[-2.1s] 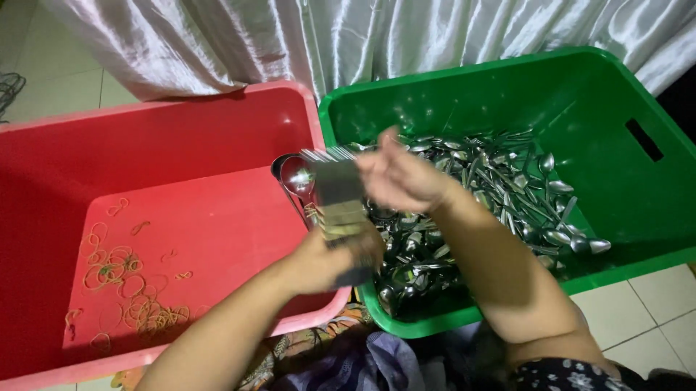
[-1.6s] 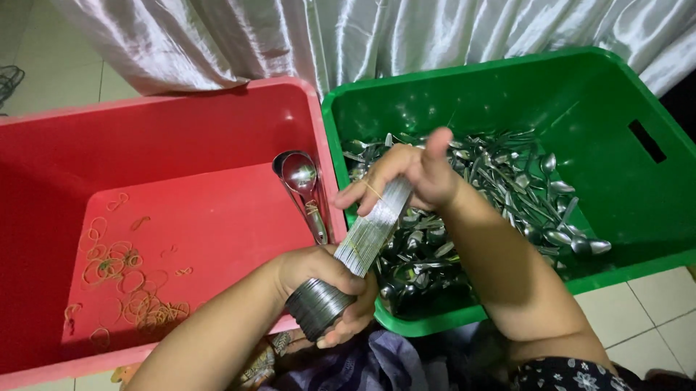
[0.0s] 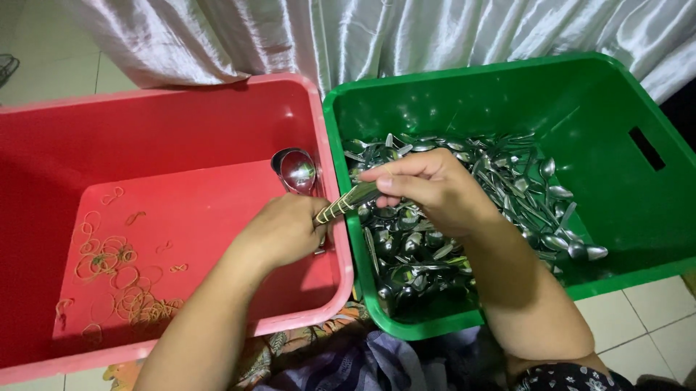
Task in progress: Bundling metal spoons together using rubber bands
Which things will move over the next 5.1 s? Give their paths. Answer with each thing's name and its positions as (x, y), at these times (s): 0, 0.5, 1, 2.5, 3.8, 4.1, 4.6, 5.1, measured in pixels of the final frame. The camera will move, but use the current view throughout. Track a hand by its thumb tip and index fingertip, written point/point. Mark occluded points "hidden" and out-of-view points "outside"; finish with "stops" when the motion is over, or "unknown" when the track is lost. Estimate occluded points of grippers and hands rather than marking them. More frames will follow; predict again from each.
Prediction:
rubber-banded bundle of metal spoons: (337, 209) (335, 203) (330, 191) (315, 269) (298, 233) stops
unbanded stack of metal spoons: hidden hidden hidden hidden hidden hidden (395, 170) (408, 178)
left hand: (322, 230)/(321, 234) (309, 229)/(307, 230) (325, 223)/(325, 230) (301, 292)/(298, 285) (394, 189)/(393, 179) (395, 191)/(394, 181) (411, 207)/(391, 178) (403, 210)/(417, 189)
right hand: (382, 183)/(367, 174) (370, 183)/(359, 176) (319, 224)/(318, 229) (389, 162)/(395, 153) (369, 265)/(373, 263) (365, 258)/(373, 258) (387, 182)/(394, 185) (392, 179)/(387, 168)

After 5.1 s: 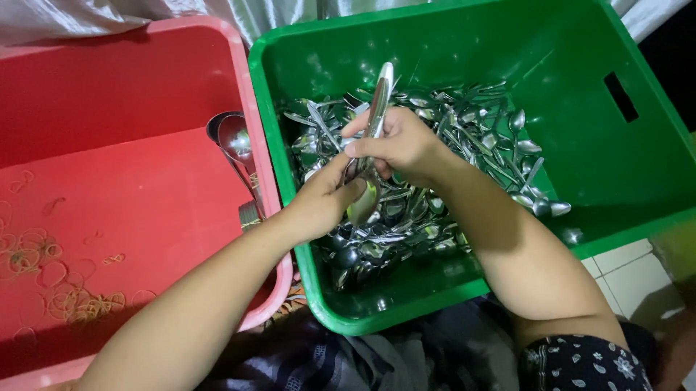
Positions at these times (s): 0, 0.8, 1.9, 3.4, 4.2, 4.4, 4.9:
unbanded stack of metal spoons: (370, 147) (340, 123) (332, 125) (334, 127) (334, 128) (328, 125) (324, 162)
left hand: (366, 185)/(381, 160) (355, 168)/(354, 166) (346, 158)/(352, 156) (348, 161)/(355, 159) (347, 160)/(354, 159) (342, 155)/(349, 154) (315, 116)/(346, 150)
right hand: (350, 150)/(344, 136) (379, 98)/(358, 121) (373, 176)/(358, 162) (372, 187)/(362, 174) (363, 198)/(360, 193) (358, 197)/(354, 188) (352, 147)/(353, 115)

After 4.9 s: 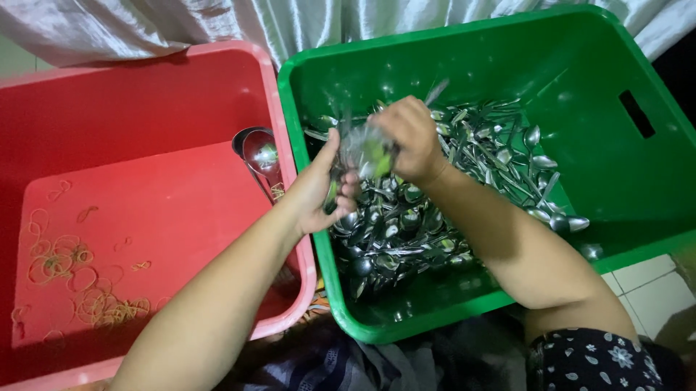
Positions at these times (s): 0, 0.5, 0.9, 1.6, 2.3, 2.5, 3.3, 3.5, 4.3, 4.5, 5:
unbanded stack of metal spoons: (339, 168) (363, 163) (378, 180) (376, 151) (330, 131) (333, 132) (322, 133) (326, 136) (321, 122) stops
left hand: (332, 125)/(360, 157) (375, 198)/(377, 178) (391, 206)/(398, 187) (370, 180)/(374, 176) (351, 143)/(348, 126) (339, 128)/(350, 129) (340, 139)/(332, 128) (340, 139)/(339, 131) (344, 132)/(330, 128) (345, 133)/(327, 125) (341, 135)/(332, 120)
right hand: (366, 154)/(367, 125) (353, 152)/(357, 152) (373, 144)/(372, 128) (341, 253)/(364, 215) (384, 128)/(391, 128) (361, 184)/(366, 188) (371, 139)/(370, 136) (395, 127)/(384, 135) (357, 121)/(357, 147) (340, 123)/(342, 143) (339, 159)/(339, 170)

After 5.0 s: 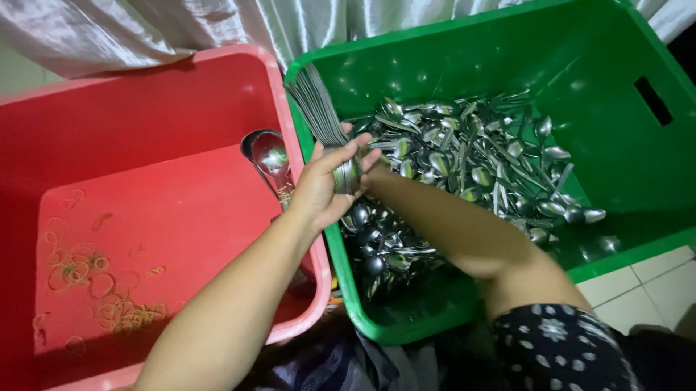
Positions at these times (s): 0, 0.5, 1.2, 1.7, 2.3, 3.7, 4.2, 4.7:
unbanded stack of metal spoons: (331, 133) (334, 134) (332, 134) (338, 140) (345, 140) (340, 142) stops
left hand: (352, 144)/(343, 128) (352, 147)/(346, 130) (353, 145)/(344, 130) (366, 157)/(350, 140) (368, 153)/(353, 151) (366, 152)/(360, 132) stops
right hand: (350, 163)/(350, 174) (361, 170)/(356, 178) (363, 164)/(348, 172) (422, 180)/(422, 174) (370, 155)/(362, 142) (395, 183)/(400, 179) (397, 185)/(406, 176) (400, 186)/(410, 173)

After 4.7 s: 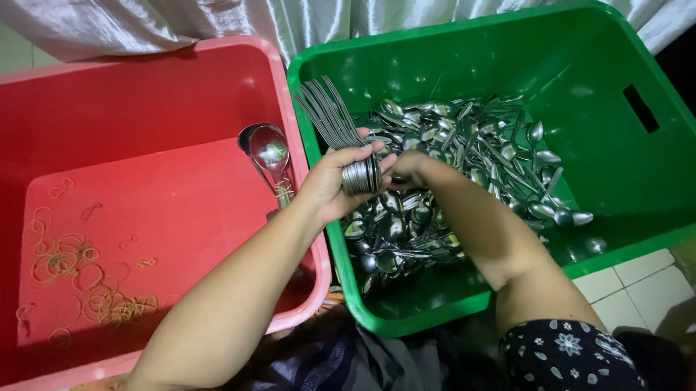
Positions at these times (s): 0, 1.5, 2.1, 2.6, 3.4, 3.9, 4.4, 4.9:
left hand: (369, 147)/(364, 130) (371, 157)/(364, 133) (367, 142)/(364, 133) (370, 147)/(370, 132) (371, 149)/(370, 131) (369, 149)/(369, 134) (358, 144)/(365, 140) (366, 127)/(365, 122)
right hand: (397, 182)/(407, 170) (388, 121)/(385, 126) (379, 137)/(371, 135) (353, 229)/(366, 221) (360, 238)/(363, 226) (376, 147)/(371, 130) (358, 162)/(364, 165) (358, 156)/(383, 145)

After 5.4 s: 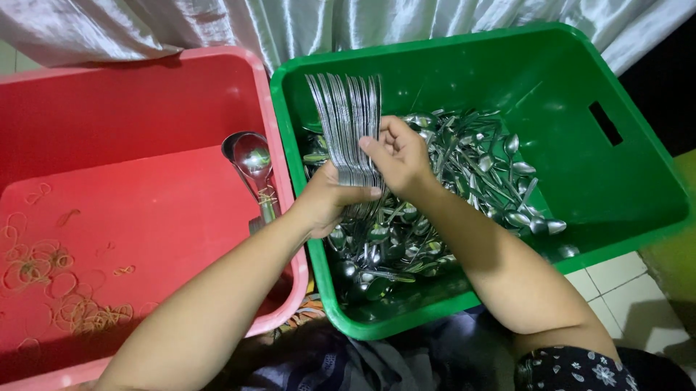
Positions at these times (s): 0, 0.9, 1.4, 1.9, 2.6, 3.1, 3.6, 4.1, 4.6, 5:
unbanded stack of metal spoons: (355, 147) (363, 155) (362, 156) (377, 173) (396, 176) (392, 174) (375, 162) (378, 162) (374, 160) (371, 162)
left hand: (377, 194)/(367, 164) (375, 211)/(374, 173) (383, 205)/(380, 172) (385, 237)/(390, 205) (394, 250)/(404, 212) (396, 250)/(406, 208) (390, 237)/(401, 171) (390, 235)/(401, 170) (391, 235)/(396, 173) (388, 234)/(391, 170)
right hand: (360, 141)/(362, 134) (366, 147)/(373, 136) (363, 144)/(380, 134) (378, 127)/(369, 120) (395, 111)/(378, 125) (388, 127)/(372, 115) (395, 125)/(393, 103) (398, 124)/(399, 105) (399, 134)/(394, 112) (391, 131)/(395, 119)

